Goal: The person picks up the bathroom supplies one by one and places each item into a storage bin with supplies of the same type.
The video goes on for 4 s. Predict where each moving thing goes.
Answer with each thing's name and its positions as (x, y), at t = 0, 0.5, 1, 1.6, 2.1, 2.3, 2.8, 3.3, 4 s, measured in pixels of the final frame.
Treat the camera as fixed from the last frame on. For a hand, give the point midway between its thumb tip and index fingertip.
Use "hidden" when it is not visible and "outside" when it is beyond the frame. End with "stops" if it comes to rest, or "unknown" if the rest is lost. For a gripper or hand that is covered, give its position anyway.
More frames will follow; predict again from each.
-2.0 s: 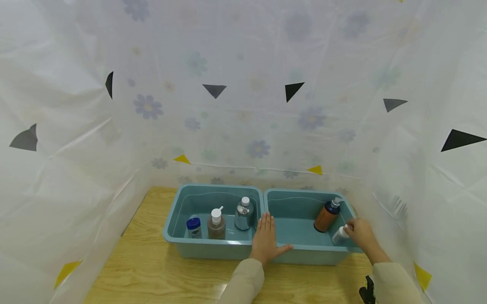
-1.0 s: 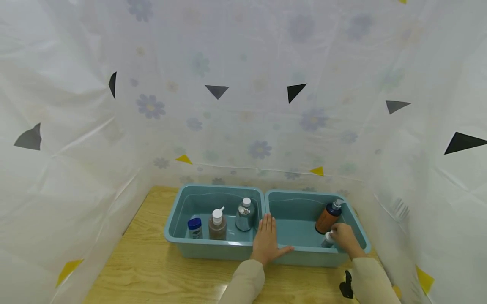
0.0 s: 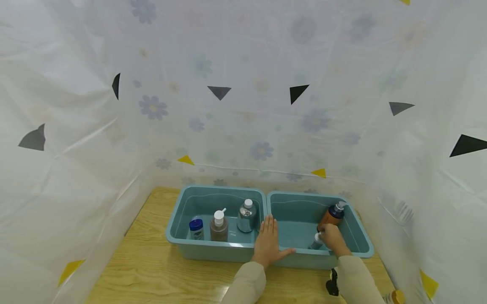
right hand: (323, 234) (323, 232) (332, 228) (347, 230) (359, 239) (362, 243) (371, 255) (381, 265) (395, 279)

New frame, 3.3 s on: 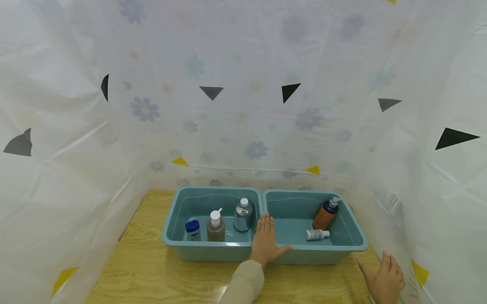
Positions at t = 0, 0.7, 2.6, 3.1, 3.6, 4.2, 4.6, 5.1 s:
clear bottle with orange cap and green label: hidden hidden (378, 292) (377, 285) (379, 272) (386, 259) (387, 256) (389, 247)
right hand: (375, 257) (388, 270) (391, 284) (390, 277) (392, 266) (397, 255) (399, 251) (404, 241)

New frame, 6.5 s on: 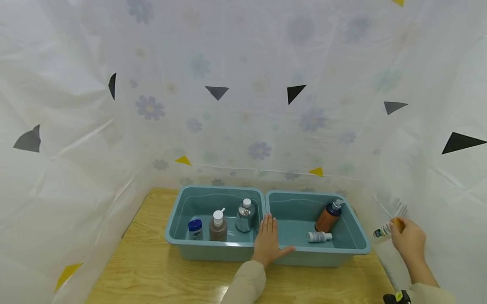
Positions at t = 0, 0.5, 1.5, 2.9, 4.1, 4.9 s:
clear bottle with orange cap and green label: (385, 230) (371, 224) (340, 222) (308, 220) (293, 233) hidden
right hand: (398, 223) (384, 216) (346, 212) (312, 215) (296, 226) unknown

